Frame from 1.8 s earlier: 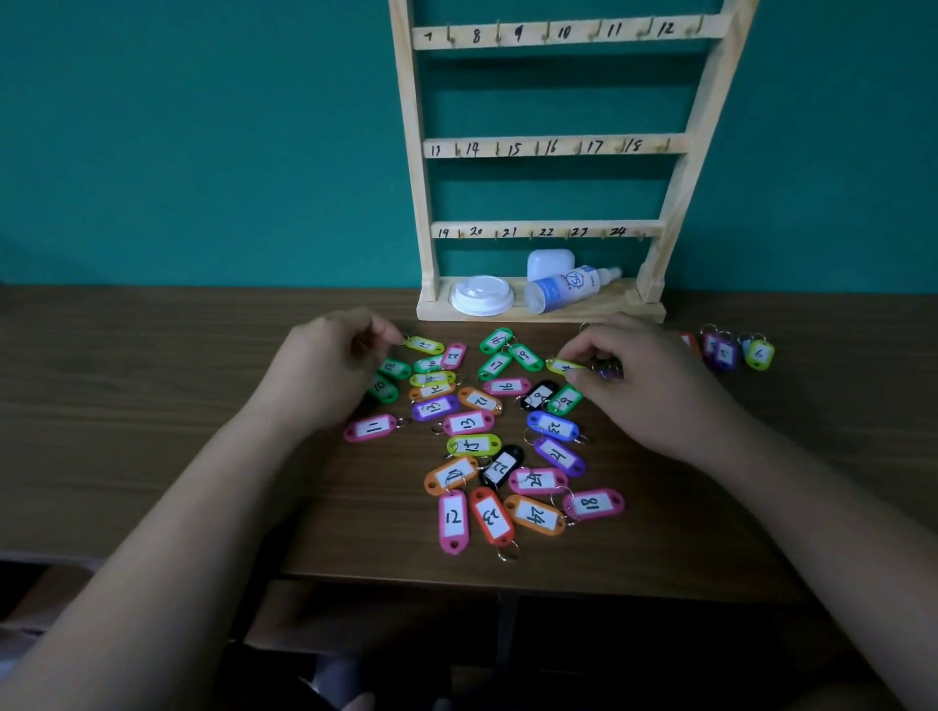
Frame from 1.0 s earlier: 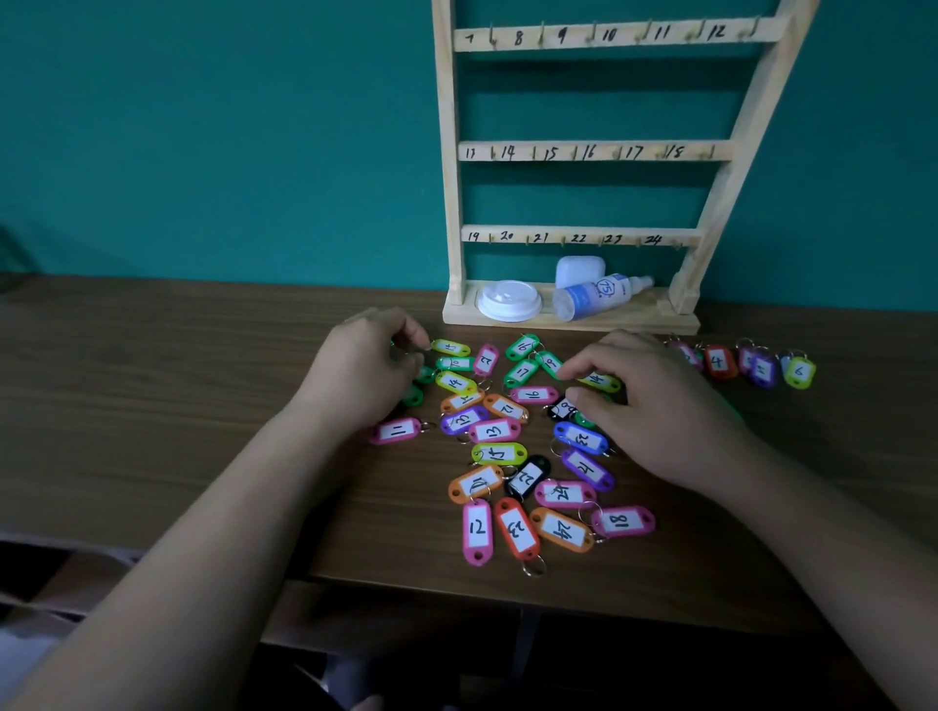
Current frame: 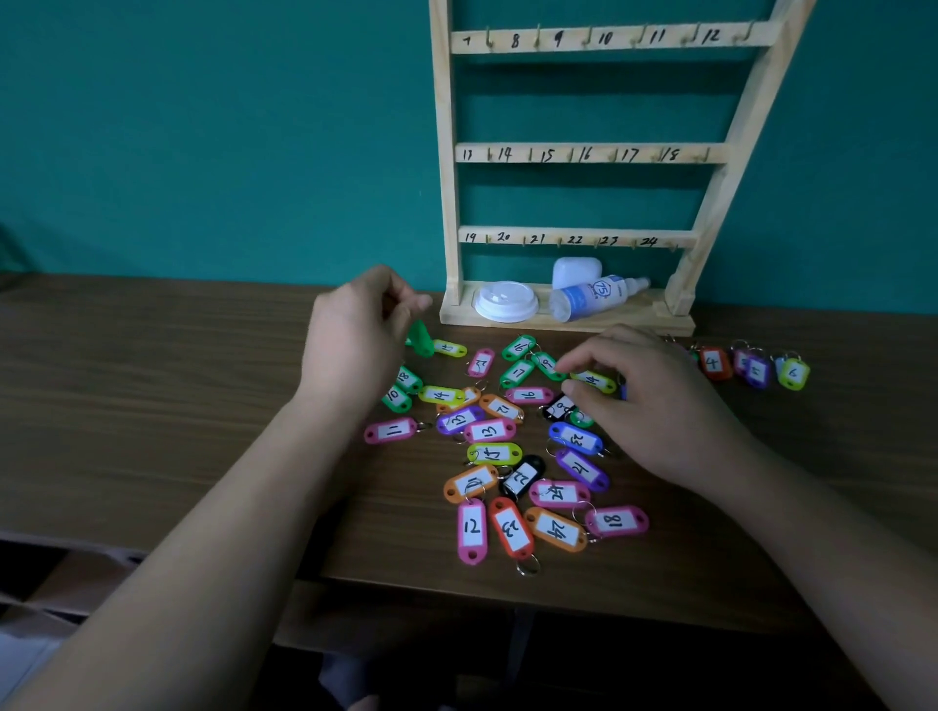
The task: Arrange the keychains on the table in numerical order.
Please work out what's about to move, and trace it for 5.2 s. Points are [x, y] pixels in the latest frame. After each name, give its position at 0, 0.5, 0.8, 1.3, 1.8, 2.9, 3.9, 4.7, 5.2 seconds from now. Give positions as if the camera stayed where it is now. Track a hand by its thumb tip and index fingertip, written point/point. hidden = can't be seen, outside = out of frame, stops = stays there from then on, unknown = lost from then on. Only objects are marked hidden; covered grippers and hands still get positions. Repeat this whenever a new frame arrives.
green key tag 10: [419, 339] [512, 367] [532, 373] [562, 381] [635, 373] [754, 405] [756, 412] hidden hidden
green key tag 10: [396, 399] [396, 399] [396, 399] [396, 399] [396, 399] [575, 383] [764, 381] [758, 399] [754, 412]
left hand: [424, 295]/[407, 306] [506, 335]/[493, 343] [526, 364]/[516, 363] [399, 330]/[393, 328] [399, 368]/[363, 382] [578, 351]/[554, 355] [648, 370]/[642, 378] [512, 334]/[516, 349] [425, 340]/[428, 341]
right hand: [568, 383]/[559, 371] [531, 380]/[523, 367] [535, 393]/[527, 381] [565, 383]/[566, 376] [635, 373]/[639, 362] [752, 395]/[760, 388] [762, 369]/[760, 362] [696, 383]/[699, 382] [586, 376]/[582, 375]

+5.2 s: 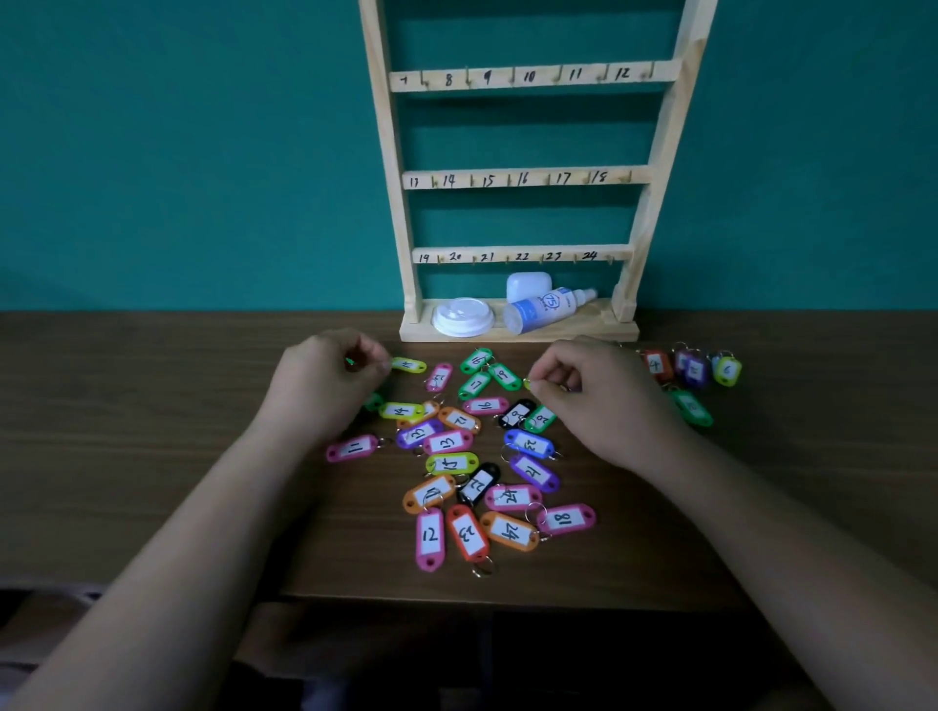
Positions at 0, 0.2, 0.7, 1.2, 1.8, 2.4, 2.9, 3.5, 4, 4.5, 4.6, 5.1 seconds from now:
left hand: [383, 359]/[387, 360] [372, 354]/[380, 353] [345, 355]/[340, 360] [383, 401]/[347, 363] [390, 401]/[372, 369] [391, 383]/[372, 376] [395, 367]/[379, 363] [456, 431]/[446, 413] [467, 446]/[449, 438] [441, 469]/[432, 458] [439, 486]/[429, 470] [426, 490]/[415, 477]
right hand: [537, 385]/[533, 384] [527, 375]/[522, 376] [518, 379]/[514, 382] [505, 391]/[506, 387] [467, 422]/[460, 407] [428, 419]/[418, 404] [491, 375]/[471, 368] [548, 403]/[538, 395] [533, 437]/[524, 427] [515, 477]/[508, 471] stops

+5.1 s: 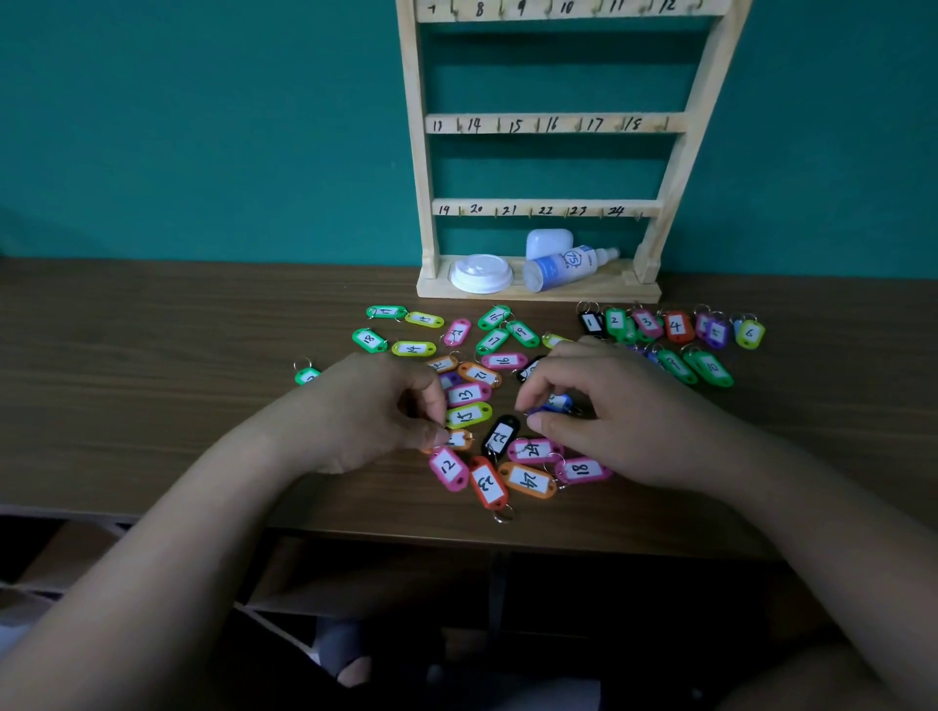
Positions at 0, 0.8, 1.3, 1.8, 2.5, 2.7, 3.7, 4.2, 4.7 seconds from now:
orange key tag 11: [456, 441] [449, 442] [449, 440] [473, 409] [537, 388] [542, 394] [589, 375] [687, 337] [751, 366]
pink key tag 12: [448, 468] [448, 468] [448, 468] [448, 468] [448, 468] [462, 489] [448, 480] stops
left hand: [445, 437]/[435, 425] [434, 452]/[427, 429] [439, 448]/[427, 429] [467, 412]/[448, 408] [466, 450]/[457, 431] [467, 468]/[455, 442] [441, 384]/[439, 389] [457, 427]/[442, 413] [455, 464]/[466, 441]
right hand: [532, 420]/[525, 415] [489, 439]/[463, 434] [484, 444]/[457, 429] [480, 407]/[487, 393] [538, 376]/[526, 368] [543, 384]/[531, 372] [588, 356]/[588, 351] [689, 316]/[684, 313] [745, 340]/[743, 346]

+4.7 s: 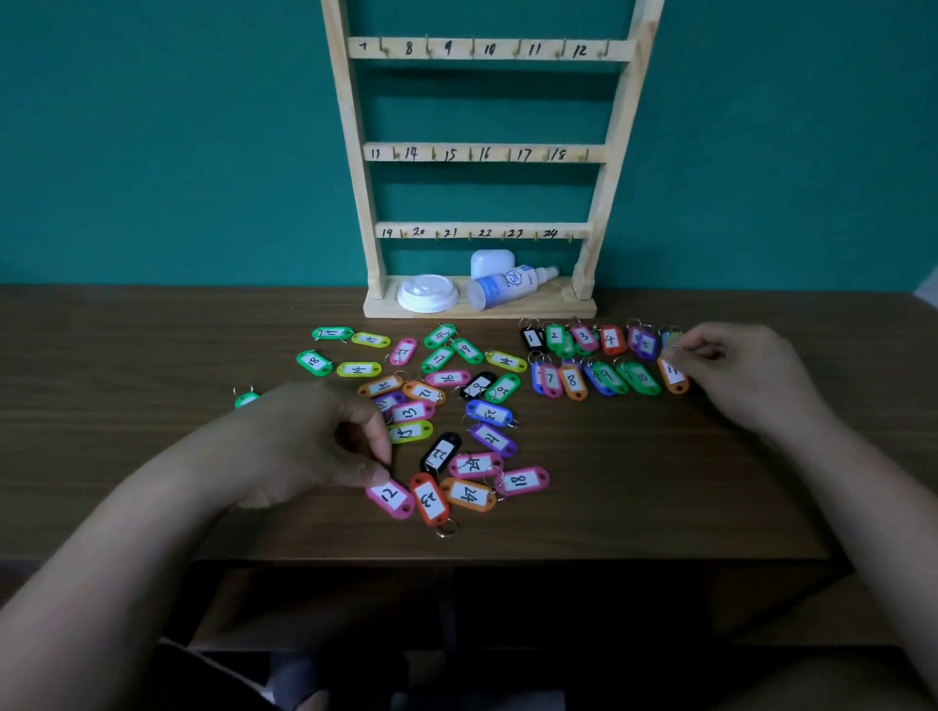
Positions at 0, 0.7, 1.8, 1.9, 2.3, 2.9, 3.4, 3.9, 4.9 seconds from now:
pink key tag 12: [390, 497] [399, 445] [506, 375] [510, 374] [528, 365] [619, 339] [696, 366] [689, 372] hidden
orange key tag 21: [381, 387] hidden hidden hidden hidden [433, 362] [455, 365] [396, 375] hidden
left hand: [392, 482]/[402, 459] [420, 415]/[408, 382] [400, 375]/[406, 367] [407, 380]/[414, 369] [404, 375]/[401, 375] [437, 330]/[424, 329] [469, 326]/[456, 328] [400, 331]/[394, 339] [419, 395]/[421, 381]
right hand: [666, 350]/[665, 356] [574, 364]/[569, 363] [507, 375]/[512, 370] [512, 373]/[514, 368] [525, 364]/[529, 361] [617, 328]/[612, 318] [696, 356]/[690, 348] [684, 357]/[689, 356] [639, 352]/[631, 343]

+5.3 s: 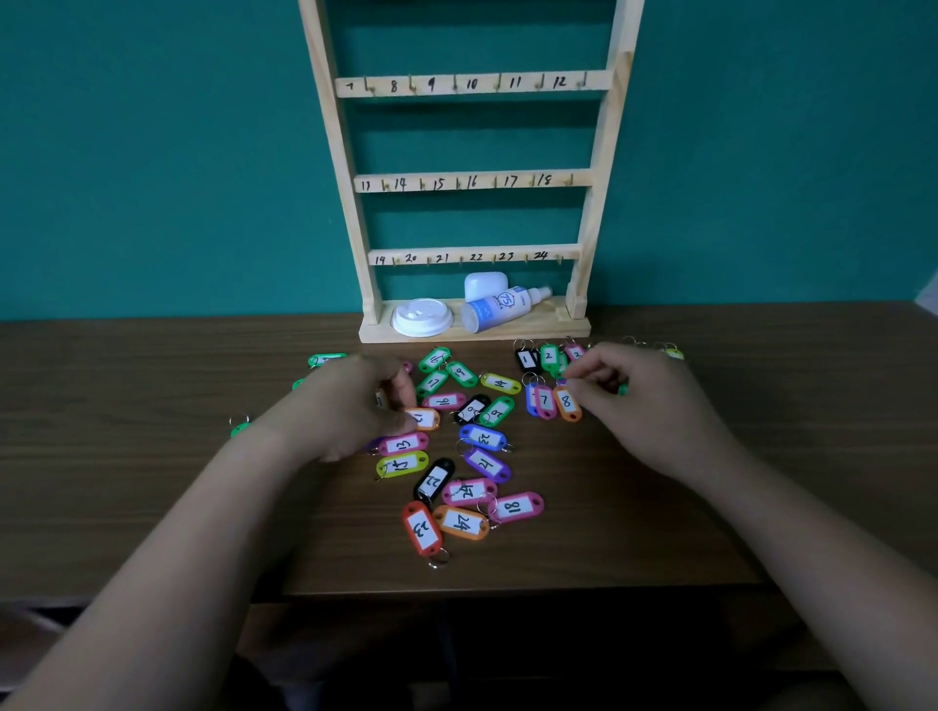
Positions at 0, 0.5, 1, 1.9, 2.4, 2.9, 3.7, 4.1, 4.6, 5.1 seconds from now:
orange key tag 12: [422, 419] [485, 388] [526, 390] [660, 368] [659, 395] [659, 393] [672, 389] [669, 389] stops
left hand: [412, 423]/[408, 410] [479, 396]/[465, 388] [518, 406]/[513, 396] [468, 401]/[460, 392] [452, 395]/[445, 392] [440, 388]/[436, 387] [398, 367]/[401, 374] [367, 353]/[374, 360] [309, 352]/[320, 349] [297, 382]/[297, 373]
right hand: [572, 383]/[564, 377] [525, 399]/[524, 394] [540, 396]/[532, 384] [661, 351]/[660, 347] [657, 370]/[657, 377] [658, 365]/[658, 373] [676, 358]/[686, 371] [556, 377]/[559, 380] [481, 390]/[482, 394] [549, 366]/[524, 361]

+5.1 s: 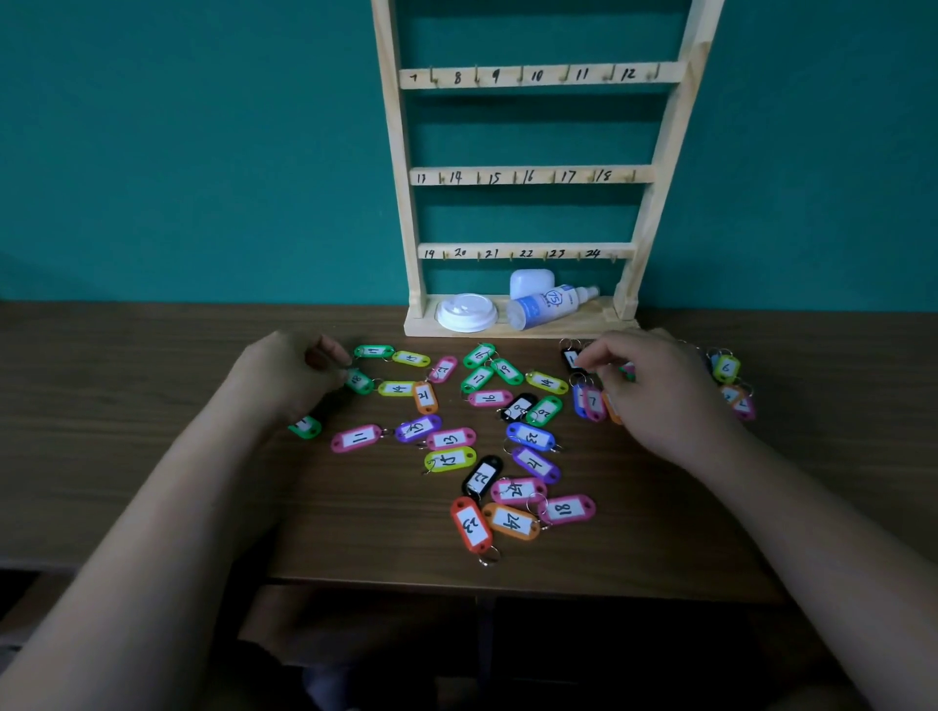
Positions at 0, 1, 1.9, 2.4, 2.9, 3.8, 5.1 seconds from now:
pink key tag 13: [451, 438] [451, 438] [451, 438] [459, 437] [468, 383] [601, 378] [593, 447]
pink key tag 11: [356, 438] [356, 438] [356, 438] [356, 438] [356, 438] [357, 442] [614, 406]
left hand: [346, 372]/[346, 363] [443, 458]/[436, 435] [428, 428]/[424, 414] [449, 436]/[442, 424] [426, 379]/[427, 372] [373, 428]/[378, 420] [567, 412]/[560, 414]
right hand: [602, 366]/[576, 361] [541, 470]/[531, 435] [511, 456]/[505, 438] [504, 449]/[496, 431] [485, 392]/[480, 404] [620, 374]/[611, 377] [616, 400]/[615, 391]

